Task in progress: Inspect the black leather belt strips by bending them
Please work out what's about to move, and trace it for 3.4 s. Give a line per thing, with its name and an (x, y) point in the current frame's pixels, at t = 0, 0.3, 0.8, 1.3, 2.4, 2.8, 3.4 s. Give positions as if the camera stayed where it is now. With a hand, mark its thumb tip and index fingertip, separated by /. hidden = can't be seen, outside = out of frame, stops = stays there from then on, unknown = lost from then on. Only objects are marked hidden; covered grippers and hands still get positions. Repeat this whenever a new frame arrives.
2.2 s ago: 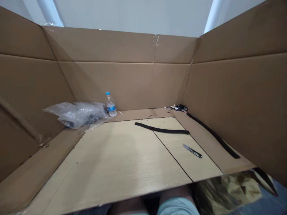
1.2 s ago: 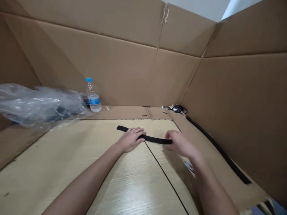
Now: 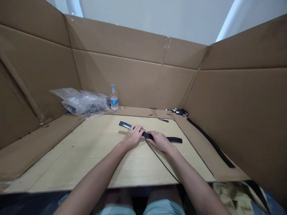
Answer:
black leather belt strip: (149, 136) (151, 151) (147, 193) (146, 190) (142, 134) (142, 133) (143, 138)
thin black cord: (162, 162) (170, 189) hidden hidden (142, 165) (141, 165) (143, 166)
left hand: (144, 136)/(145, 133) (144, 154)/(146, 145) outside/(142, 198) outside/(148, 207) (135, 132)/(131, 133) (135, 132)/(131, 135) (134, 139)/(133, 139)
right hand: (148, 139)/(147, 133) (147, 158)/(144, 147) outside/(140, 211) outside/(144, 191) (142, 138)/(144, 136) (141, 138)/(142, 131) (141, 141)/(142, 138)

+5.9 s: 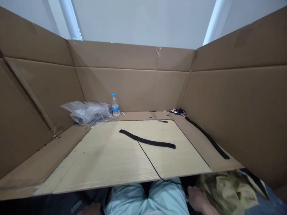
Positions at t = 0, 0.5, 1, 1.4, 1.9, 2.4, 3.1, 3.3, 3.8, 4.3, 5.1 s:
black leather belt strip: (146, 142) (146, 142) (146, 142) (148, 143) (145, 131) (142, 132) (143, 130) (142, 130) (138, 126) (141, 128) (141, 129)
right hand: (191, 195)/(188, 194) (167, 200)/(175, 189) unknown

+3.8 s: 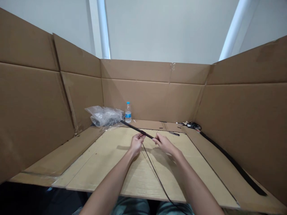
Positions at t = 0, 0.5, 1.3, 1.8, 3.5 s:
left hand: (148, 136)/(145, 136) (149, 137)/(145, 137) (151, 140)/(150, 138) (151, 140)/(149, 139) (91, 213)/(98, 190)
right hand: (154, 140)/(156, 142) (153, 142)/(153, 140) (152, 141)/(148, 134) (152, 142)/(149, 137) unknown

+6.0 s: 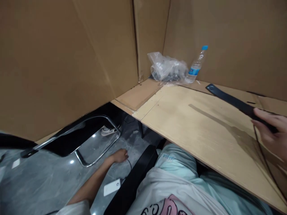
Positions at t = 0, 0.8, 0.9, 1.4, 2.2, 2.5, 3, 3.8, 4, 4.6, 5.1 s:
black leather belt strip: (256, 115) (273, 118) (273, 117) (273, 114) (263, 105) (265, 106) (270, 106) (272, 114) (273, 111) (272, 107) (280, 107)
thin black cord: (267, 164) (286, 176) (279, 172) (259, 165) (262, 164) (262, 163) (259, 164) (264, 164) (263, 164) (267, 166) (273, 168)
left hand: (129, 159)/(124, 159) (283, 119)/(271, 112) (282, 119)/(268, 113) (269, 115)/(255, 113) (277, 111)/(257, 105) (272, 109)/(258, 105) (269, 108)/(251, 108) (271, 109)/(252, 110) (271, 109)/(252, 107) (273, 107)/(249, 107) (279, 107)/(254, 108)
right hand: (254, 122)/(253, 108) (268, 121)/(263, 106) (266, 121)/(262, 106) (268, 119)/(268, 105) (259, 110)/(254, 110) (267, 113)/(258, 111) (270, 116)/(265, 110) (278, 124)/(267, 124) (276, 122)/(266, 114) (271, 118)/(270, 114) (278, 117)/(275, 103)

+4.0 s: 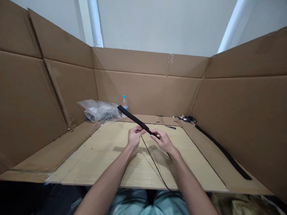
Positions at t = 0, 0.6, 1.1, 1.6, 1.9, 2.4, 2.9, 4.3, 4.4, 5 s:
right hand: (151, 136)/(148, 133) (150, 134)/(151, 132) (150, 133)/(146, 127) (151, 133)/(145, 125) (151, 132)/(146, 128) (150, 135)/(148, 129) (150, 135)/(147, 127) (149, 132)/(150, 125) (149, 131)/(149, 126) (149, 133)/(145, 126)

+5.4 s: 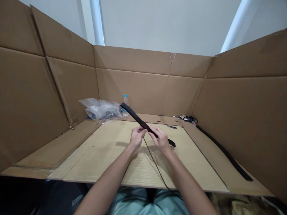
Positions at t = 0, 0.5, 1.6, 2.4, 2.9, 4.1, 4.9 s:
thin black cord: (155, 163) (155, 164) (152, 166) (152, 168) stops
right hand: (150, 133)/(148, 125) (149, 131)/(148, 130) (149, 131)/(150, 128) (153, 135)/(152, 136) (152, 138)/(157, 137) (152, 135)/(155, 136) (153, 136)/(154, 137)

